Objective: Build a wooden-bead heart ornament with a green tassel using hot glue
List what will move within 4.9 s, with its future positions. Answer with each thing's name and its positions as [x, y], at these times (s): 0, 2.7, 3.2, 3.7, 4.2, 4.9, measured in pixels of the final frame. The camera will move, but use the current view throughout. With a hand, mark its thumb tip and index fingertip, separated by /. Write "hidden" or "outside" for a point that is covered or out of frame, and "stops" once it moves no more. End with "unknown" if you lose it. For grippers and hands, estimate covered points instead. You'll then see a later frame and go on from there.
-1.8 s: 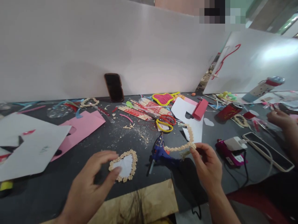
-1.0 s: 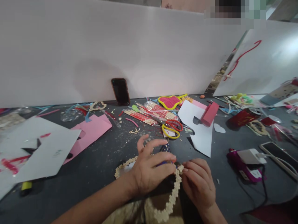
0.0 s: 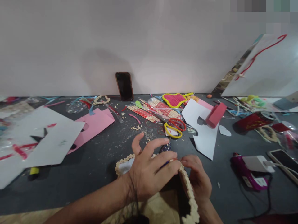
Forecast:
open wooden-bead strand with green tassel: [190, 193] hidden hidden hidden [194, 148] [194, 148]
red tassel: [87, 103] hidden hidden [71, 104] [58, 170] [24, 200]
left hand: [175, 165]/[178, 165] [92, 98]/[90, 95] unknown

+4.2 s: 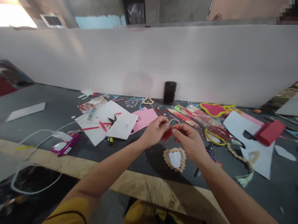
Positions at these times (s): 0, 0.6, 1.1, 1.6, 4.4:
red tassel: [167, 134] [168, 141] [167, 182] hidden hidden
left hand: [169, 124]/[168, 125] [143, 126]/[141, 129] [139, 124]/[138, 117] [182, 169]/[182, 173] [126, 107]/[125, 106]
right hand: [172, 129]/[172, 130] [161, 133]/[160, 131] [169, 165]/[164, 163] [183, 170]/[180, 169] [191, 178]/[185, 171]

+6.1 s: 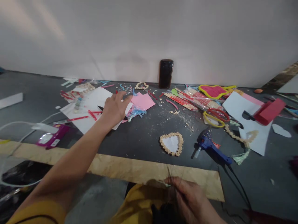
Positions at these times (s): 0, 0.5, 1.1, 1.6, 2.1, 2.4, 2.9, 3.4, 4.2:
pale green tassel: [166, 185] [177, 148] [185, 119] stops
left hand: [123, 106]/[132, 98] [165, 152]/[168, 147] [165, 151]/[169, 148] [165, 150]/[171, 148] [165, 149]/[170, 148] [165, 150]/[170, 148] [170, 154]/[173, 150] [170, 152]/[173, 151] [165, 152]/[171, 148]
right hand: [171, 188]/[161, 186] [197, 172]/[192, 168] [189, 136]/[186, 129] [174, 153]/[174, 151] [173, 152]/[173, 151] [173, 151]/[173, 150] [181, 153]/[179, 150] [180, 153]/[178, 152] [175, 154]/[175, 149]

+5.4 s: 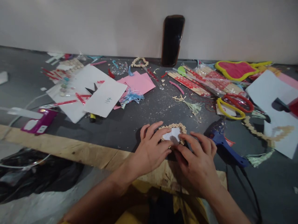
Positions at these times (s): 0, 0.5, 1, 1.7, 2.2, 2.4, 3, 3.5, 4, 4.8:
blue hot glue gun: [225, 144] [225, 144] [225, 144] [225, 144] [225, 144] [225, 144] [225, 144] [225, 144] [223, 142] [248, 159]
left hand: [168, 148]/[172, 145] [170, 148]/[172, 147] [170, 148]/[173, 146] [170, 148]/[172, 147] [165, 148]/[169, 142] [163, 145]/[169, 143] [167, 147]/[171, 144] [171, 150]/[169, 145] [157, 145]/[157, 131] [172, 152]/[171, 144]
right hand: [176, 149]/[175, 146] [186, 152]/[184, 148] [183, 151]/[181, 148] [180, 150]/[179, 145] [177, 150]/[175, 145] [176, 150]/[175, 145] [175, 148]/[174, 146] [218, 156]/[221, 150] [220, 150]/[224, 139] [231, 169]/[225, 159]

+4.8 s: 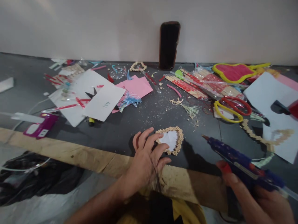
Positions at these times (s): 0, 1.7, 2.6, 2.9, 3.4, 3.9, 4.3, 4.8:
blue hot glue gun: [242, 164] [225, 139] [201, 132] [200, 134] [208, 149] [204, 168] [202, 170] [199, 171]
left hand: [168, 157]/[167, 148] [145, 147]/[149, 134] [148, 146]/[151, 131] [146, 145]/[150, 130] [160, 152]/[161, 149] [161, 153]/[163, 151] [158, 150]/[161, 149] [158, 150]/[162, 151]
right hand: [227, 174]/[221, 164] [212, 145]/[200, 142] [195, 139]/[188, 139] [194, 142]/[187, 141] [200, 158]/[192, 155] [201, 181]/[193, 174] [198, 187]/[192, 176] [195, 188]/[191, 179]

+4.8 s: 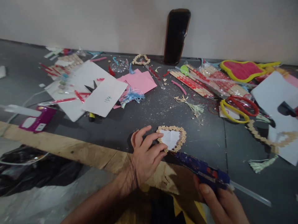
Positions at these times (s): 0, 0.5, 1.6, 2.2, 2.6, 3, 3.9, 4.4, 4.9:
blue hot glue gun: [203, 170] [203, 170] [236, 158] [218, 145] stops
left hand: [162, 149]/[166, 149] [164, 149]/[164, 150] [168, 152]/[160, 154] [155, 132]/[162, 114] [157, 136]/[161, 116] [160, 139]/[163, 117] stops
right hand: [199, 187]/[194, 178] [200, 185]/[195, 184] [223, 171]/[225, 153] [176, 157]/[180, 156] [167, 152]/[170, 151] [167, 151]/[167, 150] stops

